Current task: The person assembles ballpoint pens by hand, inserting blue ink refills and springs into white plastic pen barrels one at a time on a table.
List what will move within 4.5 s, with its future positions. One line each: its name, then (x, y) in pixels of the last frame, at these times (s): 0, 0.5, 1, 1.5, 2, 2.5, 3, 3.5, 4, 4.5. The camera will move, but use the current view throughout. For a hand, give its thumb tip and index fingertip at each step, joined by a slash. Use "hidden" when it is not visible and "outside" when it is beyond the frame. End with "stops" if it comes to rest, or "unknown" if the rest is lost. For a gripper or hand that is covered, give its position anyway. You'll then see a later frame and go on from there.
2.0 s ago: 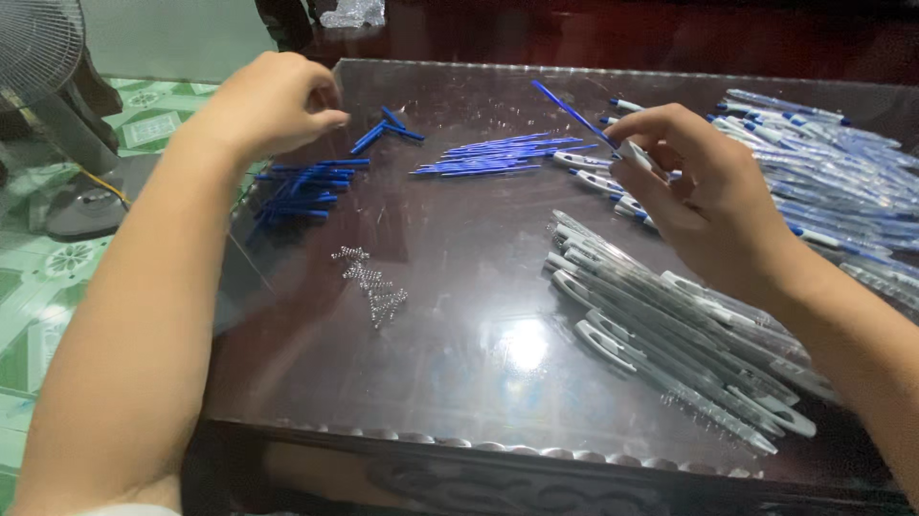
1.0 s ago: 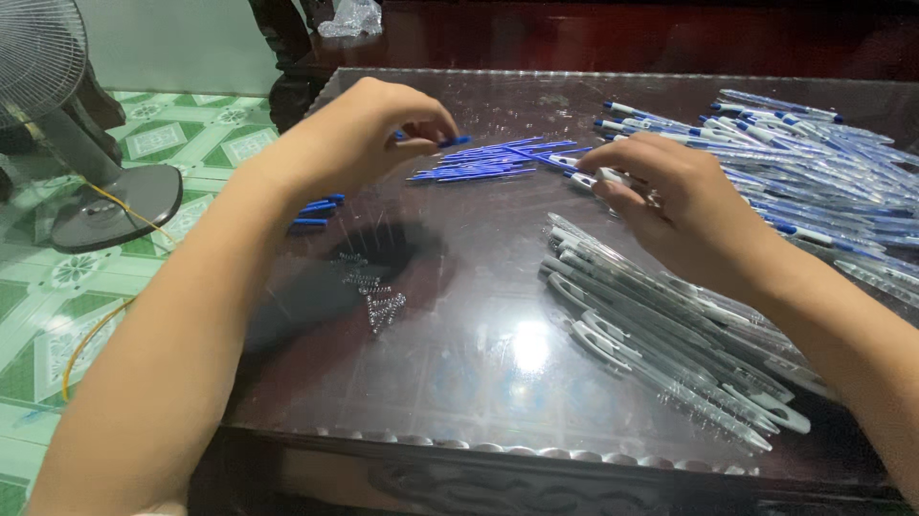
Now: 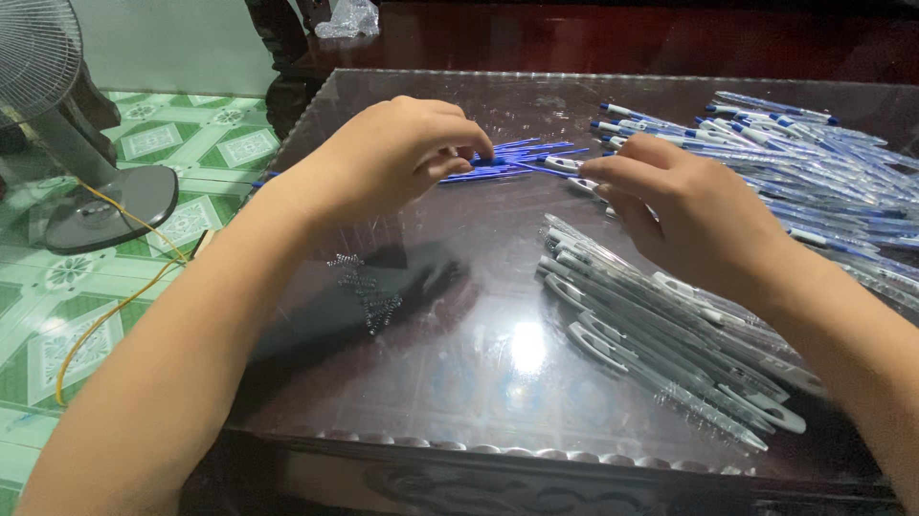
white and clear pen barrel: (639, 204) (637, 220) (638, 220) (630, 228) (633, 222) (738, 170) hidden hidden hidden hidden
short blue pen plunger: (477, 162) (541, 189) (553, 200) hidden hidden hidden hidden hidden hidden hidden
white and clear pen barrel: (606, 258) (606, 258) (606, 258) (606, 258) (606, 258) (606, 258) (606, 258) (597, 260) (610, 228) (646, 126)
left hand: (460, 161)/(487, 157) (522, 184)/(536, 184) (550, 210)/(505, 200) (565, 198)/(539, 237) (563, 214)/(528, 215) (479, 181)/(446, 187) (535, 249)/(556, 235) (531, 239)/(525, 228) (511, 214)/(516, 206) (552, 194)/(576, 184)
right hand: (619, 187)/(586, 174) (589, 213)/(568, 178) (573, 222)/(571, 192) (568, 221)/(575, 204) (567, 224)/(571, 196) (681, 160)/(687, 149) (643, 198)/(644, 187) (581, 239)/(570, 225) (586, 213)/(578, 215) (666, 108)/(661, 103)

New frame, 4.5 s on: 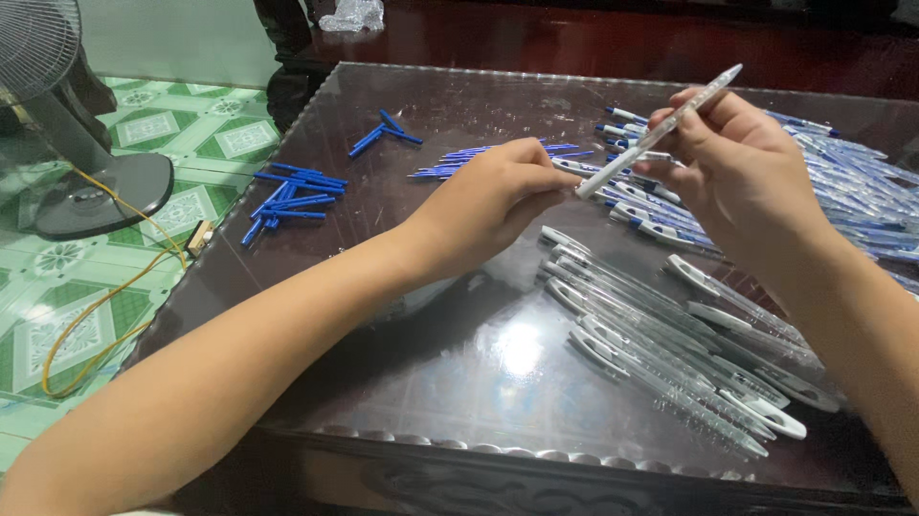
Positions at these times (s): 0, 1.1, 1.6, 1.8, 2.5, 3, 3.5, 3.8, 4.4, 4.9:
white and clear pen barrel: (661, 130) (610, 190) (609, 177) (608, 178) (606, 189) (608, 181) (602, 185) (597, 192) (597, 203) (602, 201)
blue ink refill: hidden hidden hidden hidden (470, 75) (473, 85) (486, 95) (506, 105) (582, 188) (590, 199)
left hand: (563, 195)/(587, 186) (549, 144)/(539, 165) (442, 167)/(451, 179) (455, 168)/(458, 181) (504, 122)/(489, 124) (513, 102)/(505, 90) (530, 127)/(523, 115) (520, 99)/(562, 107) (368, 149)/(344, 141) (332, 137)/(348, 138)
right hand: (679, 114)/(674, 108) (602, 203)/(598, 183) (608, 194)/(602, 178) (606, 197)/(602, 178) (607, 203)/(598, 186) (615, 200)/(600, 186) (610, 209)/(597, 189) (603, 210)/(592, 191) (602, 220)/(588, 203) (606, 218)/(592, 204)

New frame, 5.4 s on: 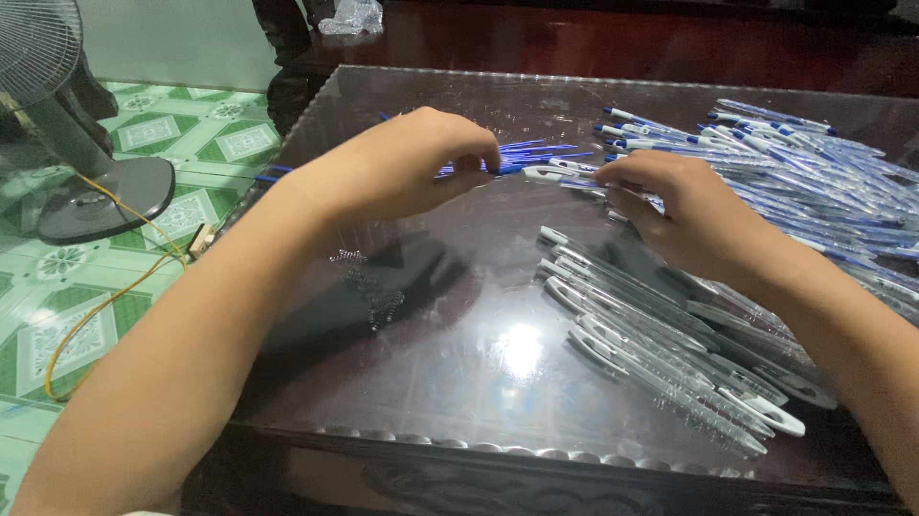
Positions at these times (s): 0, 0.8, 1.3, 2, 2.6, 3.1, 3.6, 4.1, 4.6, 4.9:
white and clear pen barrel: (599, 183) (598, 162) (616, 152) (607, 159) (602, 160) (601, 167) (730, 185) hidden hidden hidden
blue ink refill: (592, 186) (598, 163) (616, 152) (607, 159) (602, 161) (601, 168) hidden hidden hidden hidden
short blue pen plunger: (498, 169) (515, 175) (532, 183) (524, 169) (517, 157) hidden hidden hidden hidden hidden
white and clear pen barrel: (741, 304) (741, 304) (741, 304) (741, 304) (741, 304) (741, 304) (741, 304) (741, 304) (702, 279) (698, 270)
left hand: (475, 172)/(486, 178) (505, 177)/(514, 180) (524, 192)/(537, 190) (528, 175)/(533, 175) (518, 165)/(507, 173) (519, 159)/(500, 191) (410, 150)/(394, 144) (367, 247)/(368, 234) (340, 264)/(345, 253) (347, 254)/(336, 238)
right hand: (610, 196)/(595, 184) (645, 161)/(611, 151) (682, 117)/(633, 139) (639, 159)/(618, 151) (645, 170)/(614, 156) (632, 178)/(603, 160) (707, 198)/(709, 171) (686, 264)/(708, 278) (646, 255)/(653, 255) (644, 247)/(648, 243)

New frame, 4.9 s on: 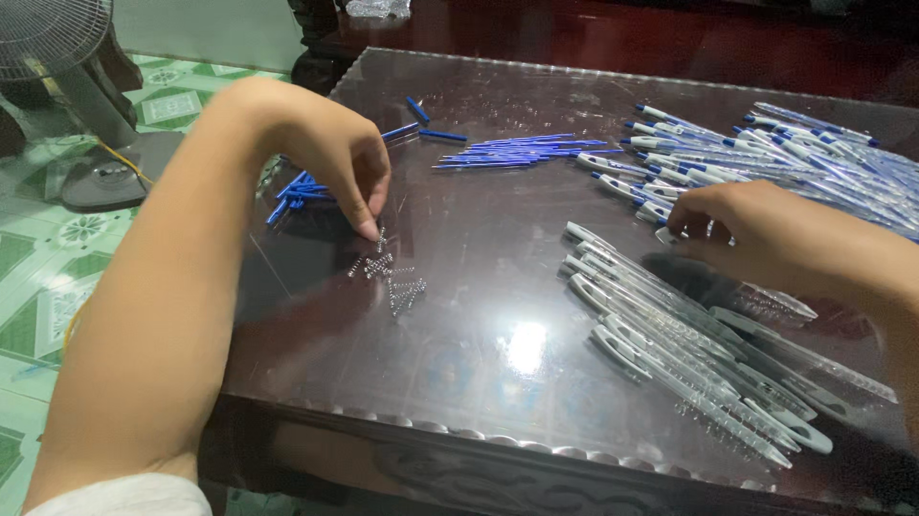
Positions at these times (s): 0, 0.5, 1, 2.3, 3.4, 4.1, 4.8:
white and clear pen barrel: (735, 275) (734, 272) (733, 274) (648, 245) (685, 182) (687, 195) (689, 194)
left hand: (371, 239)/(360, 222) (351, 289)/(330, 262) (339, 257)/(331, 260) (531, 233)/(536, 233) (430, 156)/(449, 171) (593, 111)/(576, 87) (598, 123)/(579, 107)
right hand: (675, 249)/(678, 245) (675, 249)/(678, 253) (673, 248)/(679, 254) (612, 225)/(579, 222) (649, 172)/(639, 156) (637, 185)/(625, 171) (643, 181)/(619, 160)

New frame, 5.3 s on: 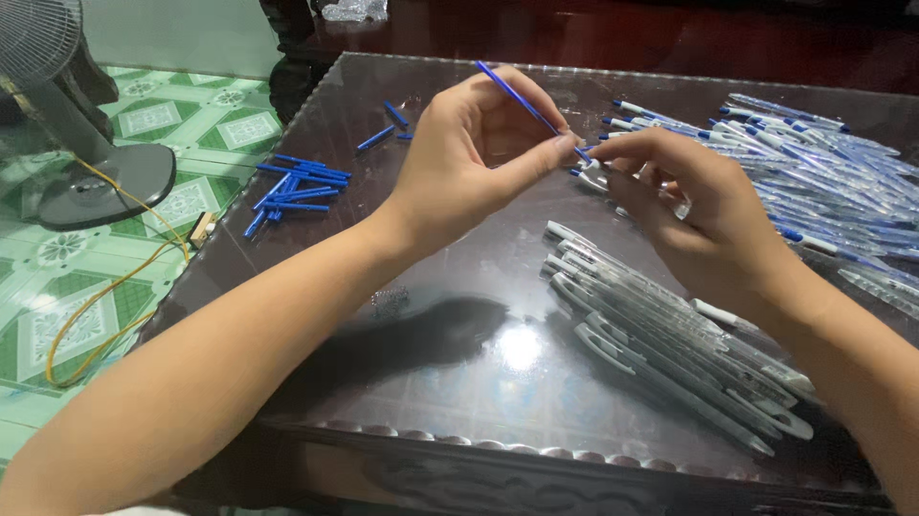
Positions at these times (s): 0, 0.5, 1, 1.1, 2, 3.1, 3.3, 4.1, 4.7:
white and clear pen barrel: (655, 191) (645, 206) (643, 180) (645, 179) (655, 172) (659, 165) (662, 164) (672, 166) (672, 165)
blue ink refill: (537, 113) (532, 158) (547, 145) (550, 143) (560, 145) (567, 131) (568, 127) (576, 133) (579, 129)
short blue pen plunger: (376, 138) (376, 138) (376, 138) (379, 135) (482, 134) (485, 75) (485, 78) (516, 65) (521, 66)
left hand: (576, 148)/(555, 130) (582, 189)/(562, 178) (381, 122)/(367, 123) (380, 139)/(368, 139) (477, 140)/(470, 149) (514, 85)/(505, 78) stops
right hand: (611, 182)/(594, 163) (587, 208)/(568, 169) (608, 187)/(591, 159) (611, 186)/(594, 157) (616, 174)/(600, 155) (623, 164)/(605, 147) (627, 162)/(612, 143) (630, 164)/(615, 144) (633, 162)/(621, 142)

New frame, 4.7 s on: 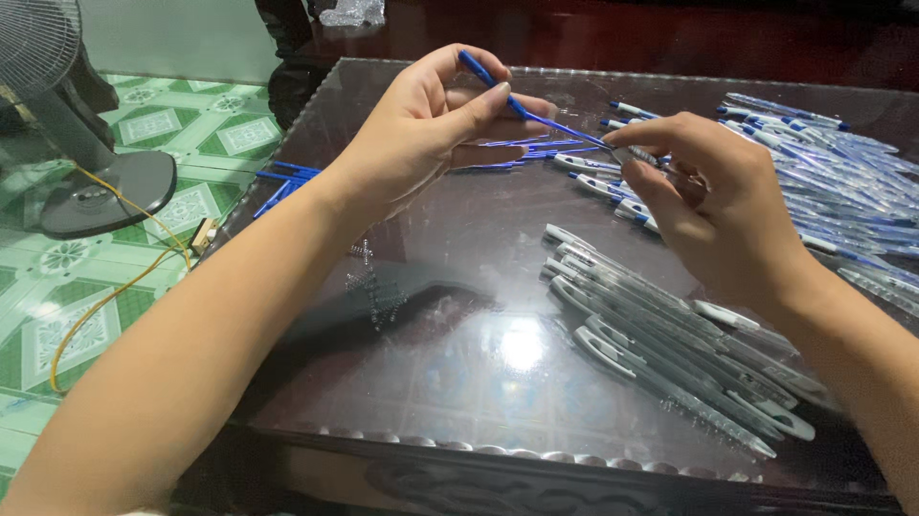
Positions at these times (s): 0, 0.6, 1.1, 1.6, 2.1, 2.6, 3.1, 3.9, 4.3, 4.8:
white and clear pen barrel: (665, 168) (661, 168) (639, 198) (627, 213) (636, 217) (643, 174) (742, 160) hidden hidden hidden
short blue pen plunger: (492, 83) (514, 111) (556, 178) hidden hidden hidden hidden hidden hidden hidden
white and clear pen barrel: (610, 265) (610, 265) (610, 265) (610, 265) (610, 265) (610, 265) (610, 265) (629, 256) (647, 210) (640, 206)
blue ink refill: hidden hidden hidden hidden hidden hidden hidden hidden (446, 104) (386, 202)
left hand: (507, 93)/(501, 86) (534, 122)/(528, 112) (549, 173)/(524, 208) (558, 203)/(517, 240) (558, 209)/(519, 228) (548, 156)/(509, 199) (392, 157)/(402, 149) (410, 151)/(417, 165) (391, 149)/(407, 124) (337, 243)/(331, 230)
right hand: (626, 166)/(613, 146) (625, 162)/(615, 139) (594, 207)/(592, 159) (587, 219)/(569, 187) (596, 227)/(579, 193) (615, 196)/(597, 158) (685, 165)/(686, 145) (606, 252)/(590, 228) (613, 201)/(609, 184) (611, 199)/(604, 178)

